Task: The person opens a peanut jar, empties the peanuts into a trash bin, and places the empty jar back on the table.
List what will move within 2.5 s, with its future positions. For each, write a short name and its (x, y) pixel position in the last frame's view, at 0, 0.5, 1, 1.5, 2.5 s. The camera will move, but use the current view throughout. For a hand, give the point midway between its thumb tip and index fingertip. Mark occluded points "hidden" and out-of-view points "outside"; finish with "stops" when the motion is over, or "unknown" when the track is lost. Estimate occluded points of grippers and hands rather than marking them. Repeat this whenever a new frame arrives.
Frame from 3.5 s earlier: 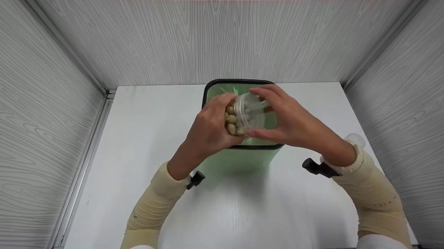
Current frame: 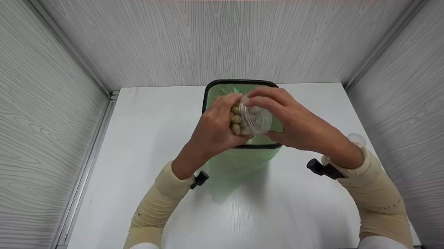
wide clear plastic jar: (241, 117) (240, 117) (240, 117) (238, 116) (229, 117)
clear plastic jar lid: (257, 115) (257, 115) (261, 114) (269, 111) (290, 109)
left hand: (244, 112) (242, 113) (241, 112) (239, 112) (229, 114)
right hand: (255, 117) (255, 117) (257, 114) (264, 113) (280, 109)

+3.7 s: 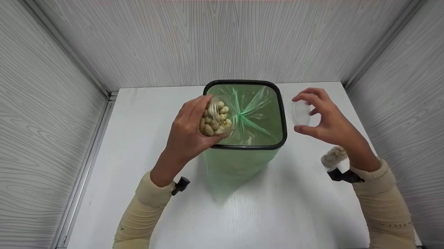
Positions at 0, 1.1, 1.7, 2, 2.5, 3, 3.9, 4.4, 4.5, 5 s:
wide clear plastic jar: (216, 118) (207, 121) (198, 118) (195, 118) (192, 119) (190, 120) (184, 119) (182, 119) stops
clear plastic jar lid: (301, 113) (303, 126) (304, 128) (303, 129) (301, 132) (301, 137) (302, 144) stops
left hand: (217, 113) (208, 115) (197, 114) (194, 114) (192, 115) (189, 116) (184, 116) (181, 115) stops
right hand: (292, 111) (293, 122) (293, 124) (293, 125) (292, 129) (293, 133) (294, 139) (294, 141) stops

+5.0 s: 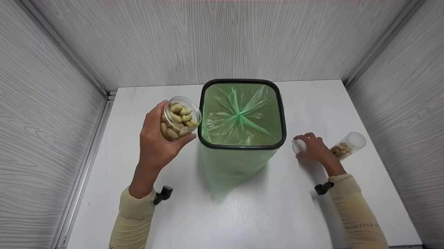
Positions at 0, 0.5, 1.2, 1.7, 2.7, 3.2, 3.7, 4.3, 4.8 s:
wide clear plastic jar: (178, 119) (179, 118) (181, 118) (180, 117) (182, 116) (181, 116) (181, 115) (184, 113) (188, 108)
left hand: (178, 116) (178, 115) (180, 114) (180, 114) (181, 111) (180, 112) (181, 112) (183, 109) (187, 105)
right hand: (292, 143) (292, 144) (292, 139) (295, 130) (294, 121) (293, 117) (294, 114) (289, 113) (283, 112)

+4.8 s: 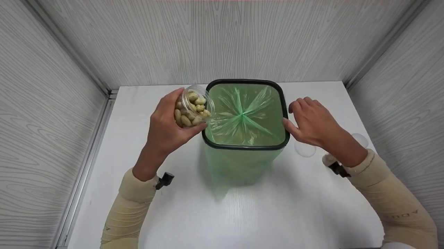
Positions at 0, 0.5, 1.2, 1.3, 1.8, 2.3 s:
wide clear plastic jar: (193, 107) (191, 101) (195, 95) (196, 94) (199, 94) (201, 92)
left hand: (192, 104) (190, 98) (193, 91) (193, 91) (195, 89) (197, 88)

